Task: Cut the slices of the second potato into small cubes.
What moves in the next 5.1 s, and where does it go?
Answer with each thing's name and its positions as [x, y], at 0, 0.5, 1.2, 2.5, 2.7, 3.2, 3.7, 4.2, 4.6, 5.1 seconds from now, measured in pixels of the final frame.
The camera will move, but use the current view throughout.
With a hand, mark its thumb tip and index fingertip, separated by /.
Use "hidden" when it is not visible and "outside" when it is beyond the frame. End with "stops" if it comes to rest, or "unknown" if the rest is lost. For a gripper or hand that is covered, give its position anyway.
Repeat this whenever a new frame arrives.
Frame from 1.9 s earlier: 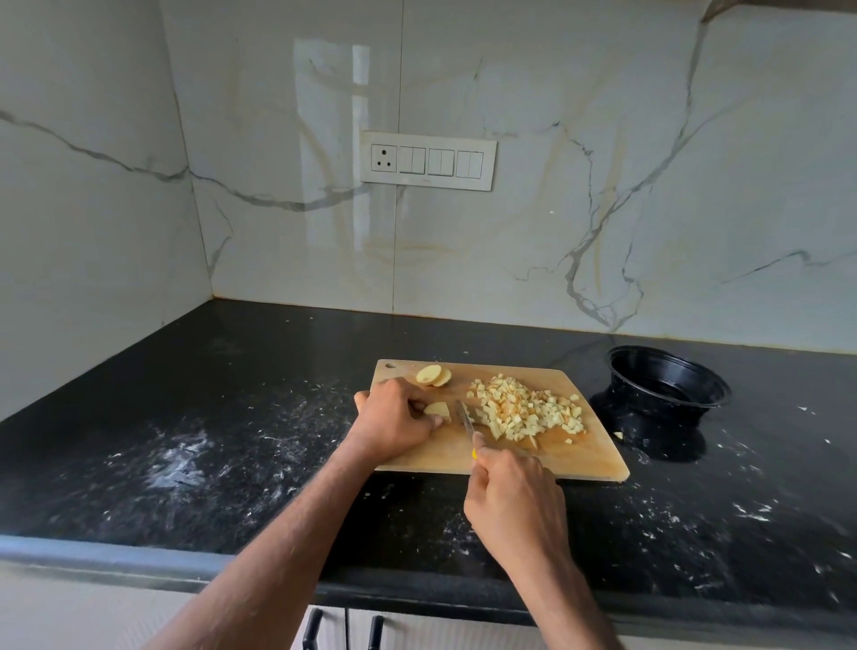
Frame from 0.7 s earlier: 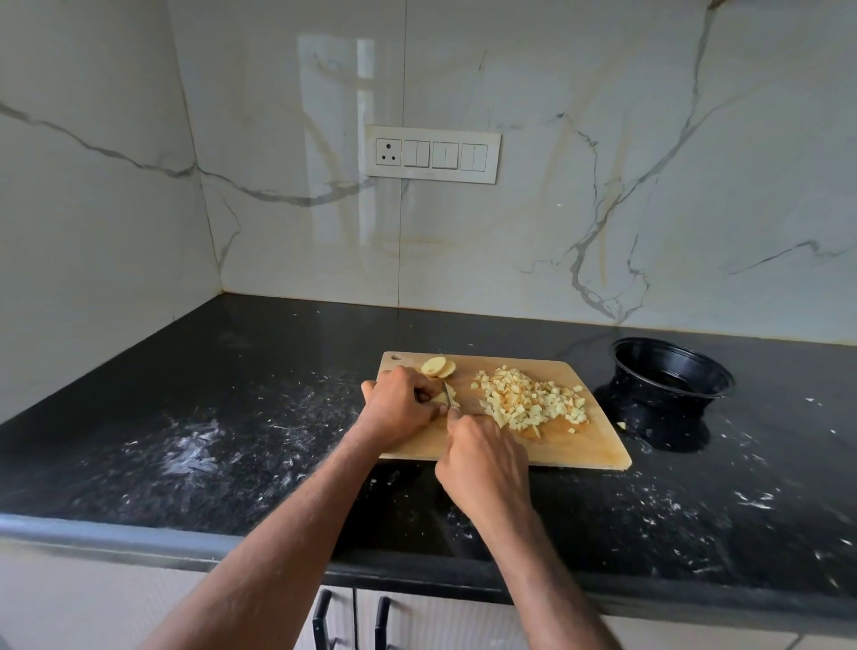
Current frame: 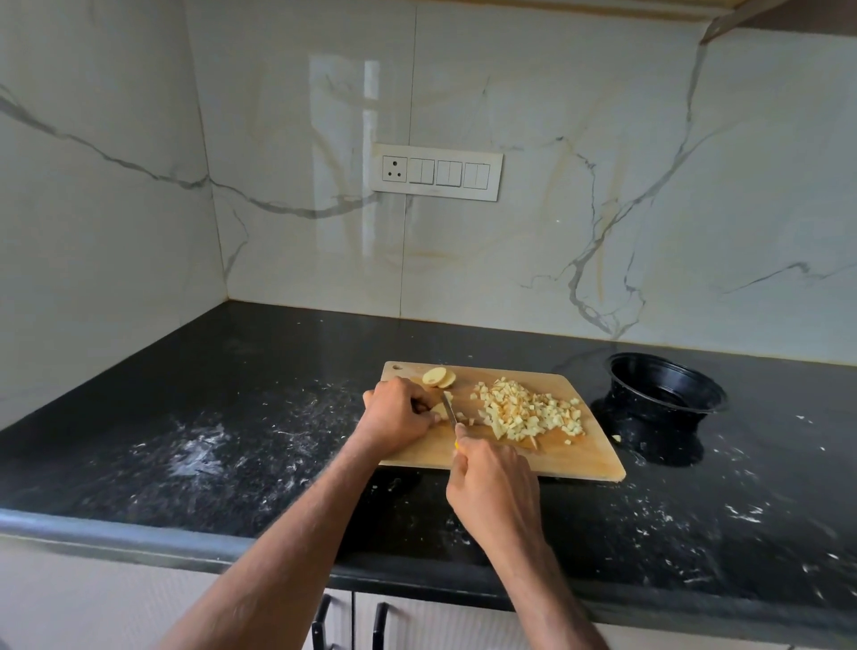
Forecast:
yellow-handled knife: [454, 420] [449, 419] [460, 420] [466, 435] [458, 425] [452, 417] [445, 425] [477, 407] stops
left hand: [439, 411]/[435, 406] [431, 409]/[434, 409] [439, 413]/[432, 412] [433, 403]/[439, 397] [427, 399]/[435, 402] [414, 404]/[426, 410] [400, 395]/[414, 366] [426, 391]/[427, 378] [441, 386]/[442, 364] [433, 375]/[427, 358]
right hand: [453, 443]/[452, 424] [449, 441]/[447, 437] [455, 439]/[462, 402] [472, 450]/[464, 433] [459, 438]/[454, 415] [455, 436]/[453, 407] [449, 444]/[448, 413] [475, 423]/[478, 398] [468, 426]/[475, 398] [470, 421]/[478, 391]

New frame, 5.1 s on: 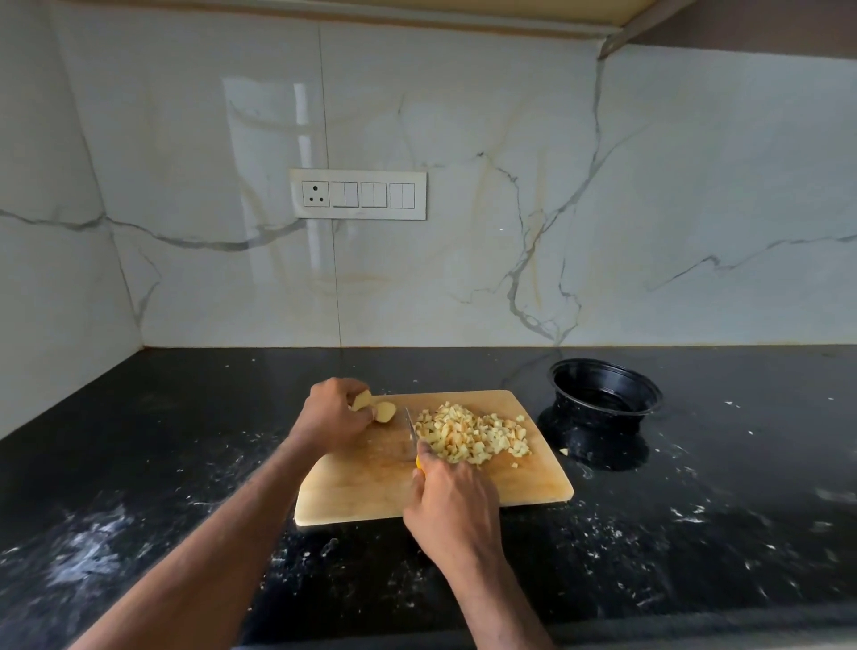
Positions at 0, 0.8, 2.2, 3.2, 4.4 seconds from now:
yellow-handled knife: [415, 441] [416, 446] [393, 459] [386, 459] [382, 464]
potato slice: [362, 399] [382, 455] [379, 452] [380, 450] [387, 450]
left hand: [373, 410]/[365, 392] [380, 465]/[393, 442] [382, 455]/[374, 451] [370, 458]/[365, 455] [374, 450]/[373, 444]
right hand: [409, 461]/[417, 425] [411, 466]/[415, 435] [398, 474]/[395, 462] [392, 475]/[392, 464] [385, 488]/[386, 487]

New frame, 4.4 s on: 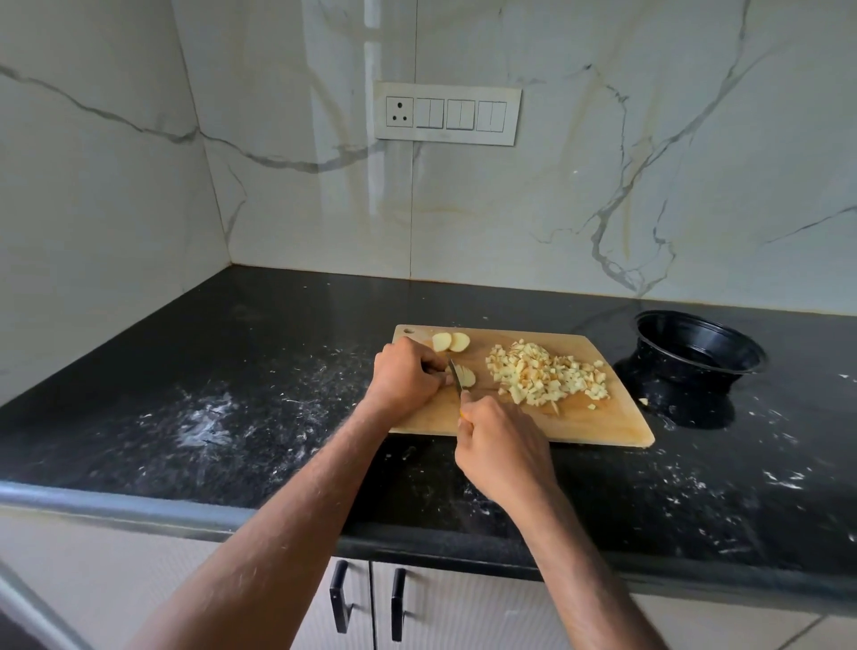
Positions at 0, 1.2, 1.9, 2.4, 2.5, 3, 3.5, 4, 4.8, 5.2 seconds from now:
yellow-handled knife: [459, 387] [481, 379] [481, 370] [489, 409] [514, 402] [497, 386] [512, 381] [502, 382] [485, 383] [482, 388]
potato slice: [442, 342] [442, 342] [442, 342] [442, 342] [442, 342] [440, 340] [440, 345] [445, 367] [469, 379] [470, 378]
left hand: [449, 376]/[448, 370] [466, 375]/[458, 365] [455, 381]/[454, 383] [454, 378]/[458, 370] [457, 375]/[464, 366] [432, 347]/[443, 328] [444, 358]/[447, 349] [446, 374]/[442, 367] [458, 379]/[461, 368] [465, 380]/[465, 369]
right hand: [463, 409]/[461, 409] [485, 392]/[483, 383] [488, 384]/[486, 369] [499, 430]/[492, 431] [523, 422]/[516, 414] [505, 405]/[500, 404] [515, 403]/[514, 375] [502, 409]/[503, 377] [485, 400]/[483, 402] [481, 411]/[478, 421]

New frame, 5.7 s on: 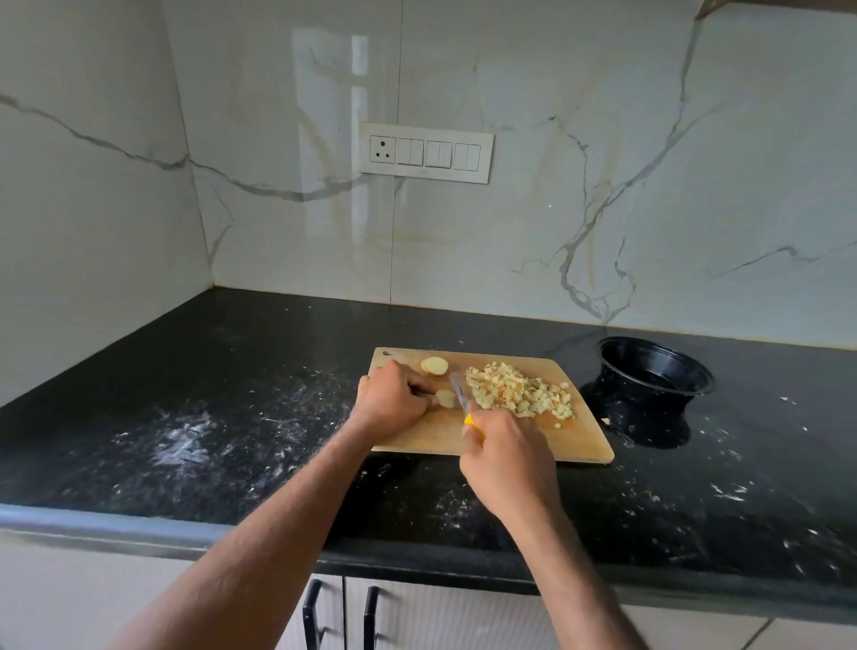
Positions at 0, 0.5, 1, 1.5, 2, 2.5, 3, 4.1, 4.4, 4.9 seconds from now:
yellow-handled knife: [463, 402] [447, 416] [495, 410] [460, 400] [483, 410] [459, 416] [456, 406] [487, 400] [487, 400] [460, 399]
potato slice: [434, 365] [434, 365] [434, 365] [434, 365] [434, 365] [434, 365] [434, 365] [422, 362] [428, 374] [439, 395]
left hand: [437, 399]/[439, 396] [434, 393]/[437, 395] [456, 394]/[449, 394] [439, 395]/[442, 396] [441, 401]/[441, 398] [432, 396]/[434, 400] [409, 369]/[424, 368] [397, 355]/[417, 346] [420, 378]/[442, 380] [444, 393]/[433, 394]
right hand: [470, 415]/[466, 410] [444, 442]/[444, 424] [496, 423]/[496, 396] [468, 421]/[464, 395] [486, 427]/[481, 402] [465, 447]/[458, 431] [468, 433]/[461, 403] [490, 427]/[493, 389] [489, 431]/[491, 391] [460, 417]/[458, 393]

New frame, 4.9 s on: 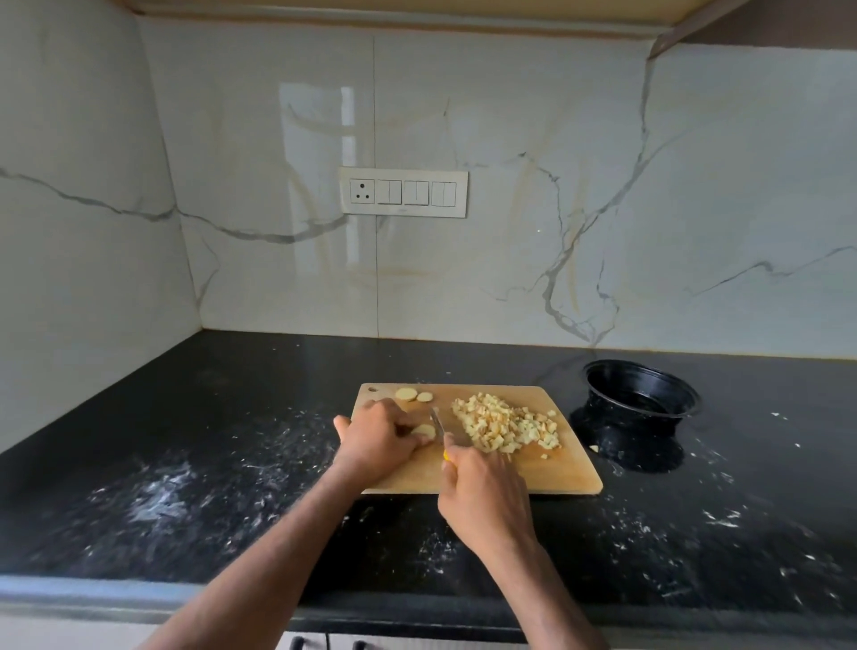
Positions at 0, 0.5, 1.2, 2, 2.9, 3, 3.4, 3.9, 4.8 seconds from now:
yellow-handled knife: [442, 436] [439, 450] [424, 441] [475, 458] [433, 438] [434, 440] [455, 466] [433, 444] [424, 452]
left hand: [428, 429]/[418, 431] [425, 425]/[419, 429] [411, 429]/[413, 432] [428, 433]/[428, 428] [414, 437]/[415, 444] [417, 439]/[416, 447] [424, 440]/[421, 442] [411, 440]/[414, 445] [390, 422]/[407, 424]
right hand: [442, 454]/[440, 429] [446, 482]/[441, 484] [432, 470]/[425, 455] [483, 472]/[476, 464] [449, 456]/[436, 452] [451, 462]/[441, 467] [469, 492]/[455, 465] [443, 469]/[436, 452] [440, 478]/[428, 448]

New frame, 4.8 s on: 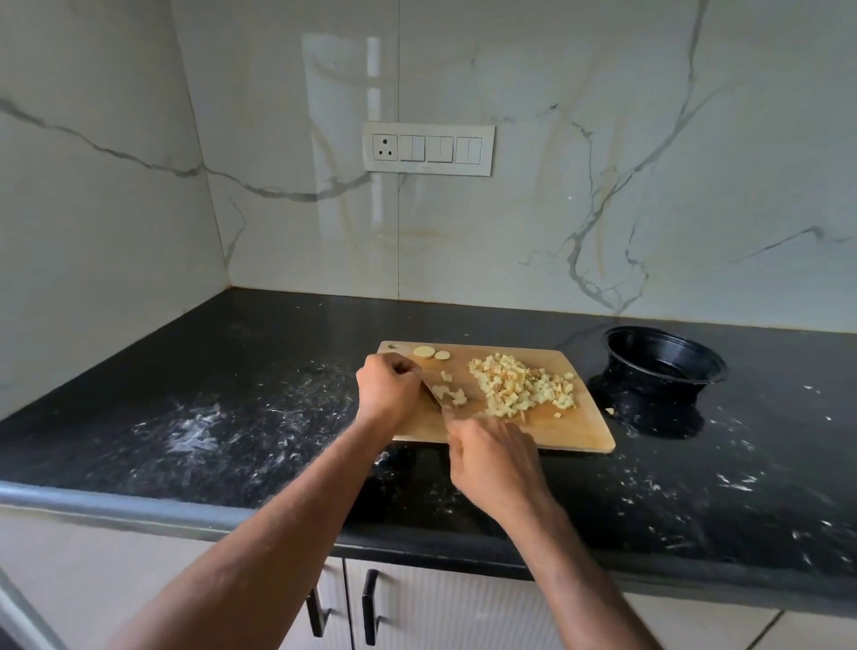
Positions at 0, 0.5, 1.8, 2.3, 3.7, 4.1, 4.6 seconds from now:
yellow-handled knife: [438, 403] [476, 379] [448, 390] [438, 387] [433, 395] [436, 402] [492, 393]
potato slice: [423, 351] [423, 350] [433, 390] [430, 391] [438, 394] stops
left hand: [407, 376]/[423, 378] [418, 355]/[419, 342] [440, 394]/[431, 384] [429, 393]/[418, 400] [424, 396]/[417, 377] [418, 390]/[435, 371] [426, 399]/[457, 377]
right hand: [453, 429]/[442, 400] [473, 406]/[475, 379] [456, 420]/[453, 391] [442, 409]/[440, 396] [436, 418]/[436, 398] [438, 431]/[436, 410] [499, 408]/[491, 385]

